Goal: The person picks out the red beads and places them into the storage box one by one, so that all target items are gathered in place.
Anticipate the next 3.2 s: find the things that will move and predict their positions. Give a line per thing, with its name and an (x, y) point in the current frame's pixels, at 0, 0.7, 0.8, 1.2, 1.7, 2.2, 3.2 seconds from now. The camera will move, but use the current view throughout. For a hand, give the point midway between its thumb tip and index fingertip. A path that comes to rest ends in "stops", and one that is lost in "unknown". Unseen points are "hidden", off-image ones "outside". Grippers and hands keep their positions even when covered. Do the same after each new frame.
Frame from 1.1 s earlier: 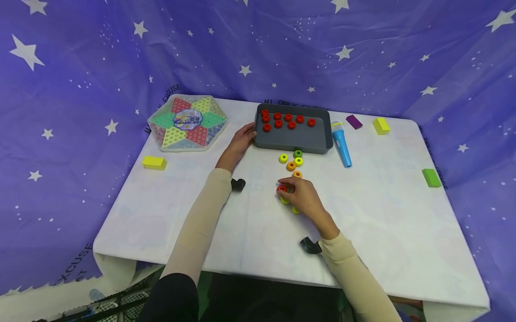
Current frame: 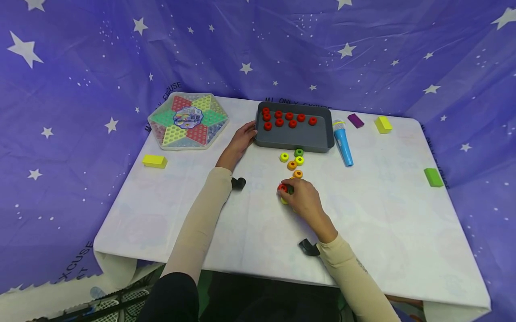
red bead: (282, 188) (295, 164) (299, 158) (307, 139) (310, 127) stops
right hand: (282, 189) (297, 164) (300, 158) (308, 137) (312, 126) stops

